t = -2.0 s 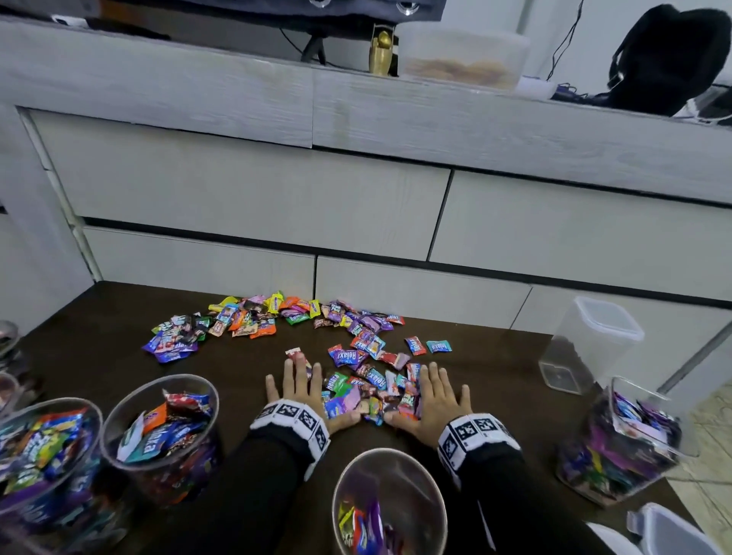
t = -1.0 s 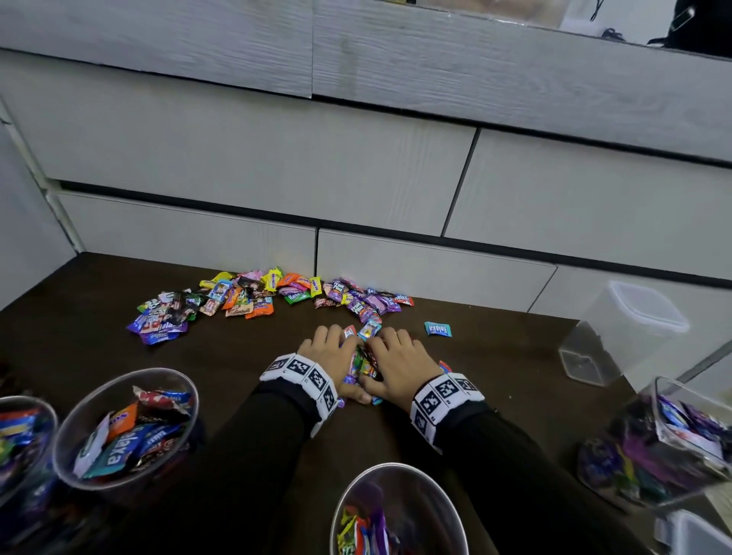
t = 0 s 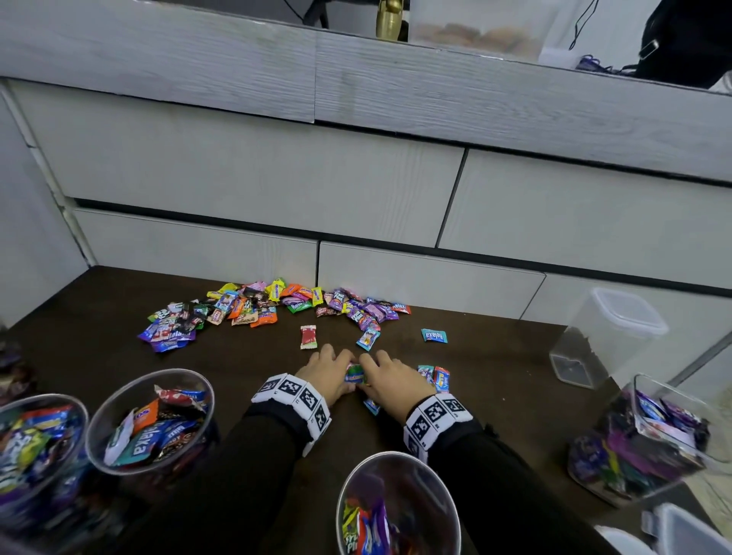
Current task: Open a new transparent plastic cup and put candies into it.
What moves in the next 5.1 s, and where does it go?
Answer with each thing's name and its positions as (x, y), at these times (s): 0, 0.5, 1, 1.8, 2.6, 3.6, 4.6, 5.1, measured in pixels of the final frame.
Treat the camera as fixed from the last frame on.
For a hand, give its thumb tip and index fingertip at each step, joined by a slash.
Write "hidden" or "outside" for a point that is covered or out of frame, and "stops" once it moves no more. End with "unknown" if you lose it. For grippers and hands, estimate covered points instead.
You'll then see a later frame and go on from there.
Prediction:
clear plastic cup: (397, 509) (397, 509) (397, 509) (397, 509) (397, 509) (397, 509) (375, 537) (375, 551)
handful of candies with green wrapper: (351, 373) (349, 357) (366, 329) (434, 482) (433, 497) hidden hidden hidden
handful of candies with dark wrapper: hidden (409, 357) (450, 342) (477, 369) (467, 364) (459, 377) (382, 497) (382, 474)
left hand: (352, 384)/(348, 358) (349, 364)/(342, 349) (372, 336)/(365, 320) (440, 489)/(431, 478) (437, 508)/(417, 477) outside/(417, 480) outside/(391, 460) outside/(392, 427)
right hand: (358, 384)/(360, 358) (395, 360)/(398, 353) (418, 340)/(429, 341) (444, 359)/(453, 364) (433, 354)/(441, 356) (423, 368)/(431, 371) (359, 487)/(357, 483) (356, 466)/(348, 462)

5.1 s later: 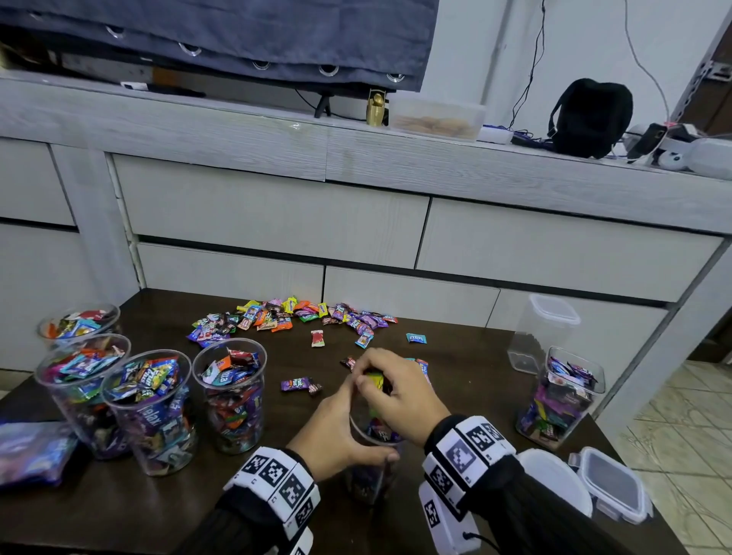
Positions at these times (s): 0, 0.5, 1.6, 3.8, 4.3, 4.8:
pile of wrapped candies: (323, 316) (323, 316) (356, 322) (335, 335) stops
handful of candies with dark wrapper: (375, 383) (385, 411) hidden hidden hidden hidden
left hand: (401, 455)/(381, 359) (382, 419)/(376, 374) (366, 364)/(346, 338) unknown
right hand: (360, 378)/(355, 378) (378, 390)/(359, 382) (367, 366)/(378, 340) (366, 345)/(373, 322) (351, 337)/(366, 307) (341, 354)/(340, 326)

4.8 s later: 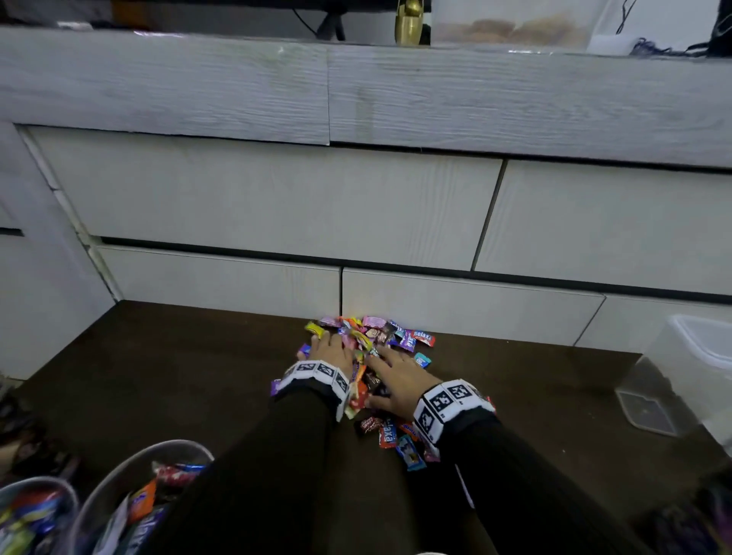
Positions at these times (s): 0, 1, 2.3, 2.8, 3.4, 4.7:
pile of wrapped candies: (364, 366) (377, 385) outside stops
handful of mixed wrapped candies: hidden hidden (483, 552) outside outside outside
handful of purple and yellow candies: hidden (405, 378) (519, 431) (530, 451) (519, 447) (523, 460)
left hand: (345, 344)/(338, 338) (380, 395)/(372, 371) (506, 516)/(495, 481) outside outside (394, 459)/(429, 472)
right hand: (365, 399)/(364, 353) (402, 410)/(400, 382) (506, 413)/(509, 424) (512, 431)/(520, 450) (500, 429)/(506, 443) (508, 437)/(510, 447)

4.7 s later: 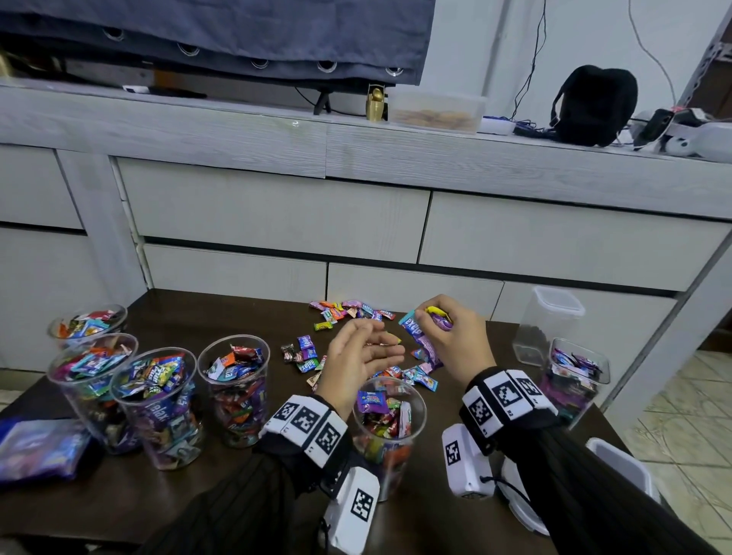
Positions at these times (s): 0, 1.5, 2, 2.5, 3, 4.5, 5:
clear plastic cup: (385, 437) (372, 443) (369, 439) (371, 431) (371, 429) (372, 422) (373, 422)
handful of purple and yellow candies: (426, 325) (379, 398) (373, 401) (368, 404) stops
handful of black and orange candies: hidden hidden hidden hidden (415, 374) (399, 370) hidden
left hand: (365, 322)/(381, 326) (351, 356)/(382, 375) (343, 359)/(370, 375) (374, 406)/(366, 361) (385, 440)/(371, 367) (382, 425)/(370, 359) (384, 424)/(370, 357)
right hand: (417, 310)/(418, 315) (355, 408)/(360, 385) (359, 414)/(345, 390) (411, 347)/(402, 340) (396, 392)/(441, 352) (384, 404)/(398, 357) (377, 412)/(382, 376)

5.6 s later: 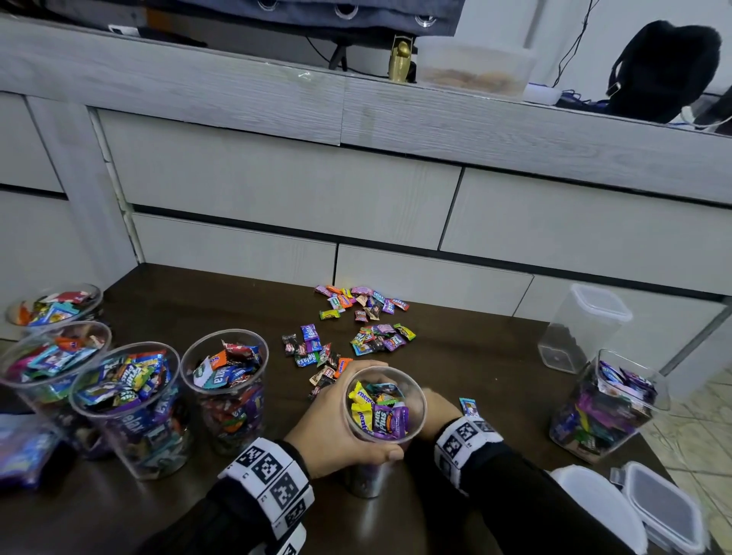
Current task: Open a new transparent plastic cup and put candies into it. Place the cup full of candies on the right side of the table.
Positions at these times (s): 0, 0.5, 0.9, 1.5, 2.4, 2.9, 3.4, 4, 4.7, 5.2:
clear plastic cup: (379, 423) (380, 433) (376, 450) (378, 451) (381, 446) (382, 451) (417, 426) (531, 363) (529, 373) (545, 366)
empty clear plastic box with lid: (582, 328) (582, 328) (582, 328) (582, 328) (582, 328) (582, 328) (582, 328) (582, 328) (582, 328) (579, 312)
handful of black and orange candies: hidden (416, 318) (379, 390) (378, 415) (386, 421) (386, 421) hidden hidden hidden hidden
left hand: (399, 450)/(387, 366) (403, 453)/(386, 370) (406, 465)/(388, 375) (406, 461)/(397, 373) (407, 460)/(394, 375) (401, 474)/(387, 373) (378, 466)/(365, 415) (373, 471)/(365, 417) (376, 473)/(368, 418) (380, 447)/(366, 412)
right hand: (391, 412)/(393, 408) (408, 313)/(403, 319) (378, 379)/(373, 372) (375, 391)/(363, 389) (403, 399)/(390, 392) (367, 427)/(383, 366) (399, 421)/(422, 347) (511, 341)/(538, 309) (516, 349)/(550, 332) (579, 289)/(609, 282)

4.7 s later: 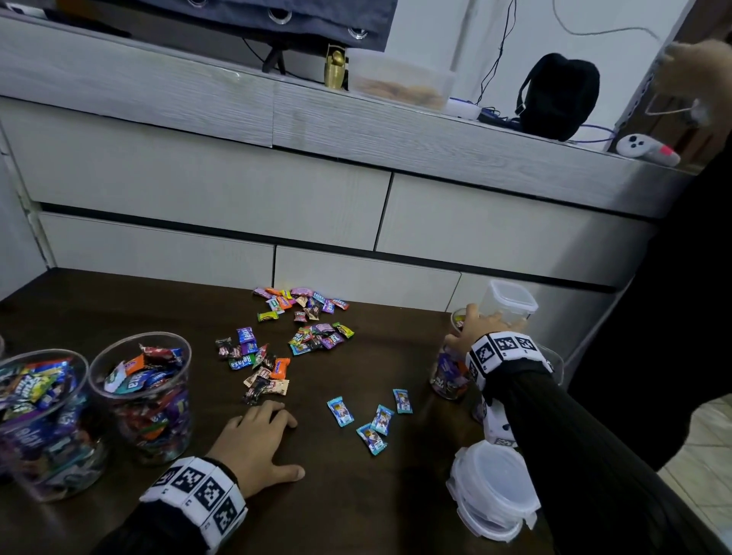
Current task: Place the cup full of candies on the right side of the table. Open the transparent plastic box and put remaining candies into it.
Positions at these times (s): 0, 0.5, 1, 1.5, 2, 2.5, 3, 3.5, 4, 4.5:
empty clear plastic box with lid: (507, 306) (489, 294) (479, 297) (482, 275) (416, 401) outside outside outside outside outside
left hand: (309, 467)/(303, 415) (314, 442)/(301, 409) (312, 444)/(300, 403) (312, 443)/(300, 403) (307, 458)/(295, 400) (321, 501)/(308, 383) (329, 497)/(319, 408) (336, 487)/(316, 392) (320, 518)/(304, 388) (342, 459)/(312, 395)
right hand: (442, 339)/(471, 323) (494, 284)/(518, 277) (490, 300)/(489, 288) (483, 271)/(502, 244) (383, 321)/(370, 273) (309, 471)/(272, 407) (304, 360)/(316, 389) (311, 354)/(323, 375) (296, 363)/(315, 391) (328, 350)/(343, 376)

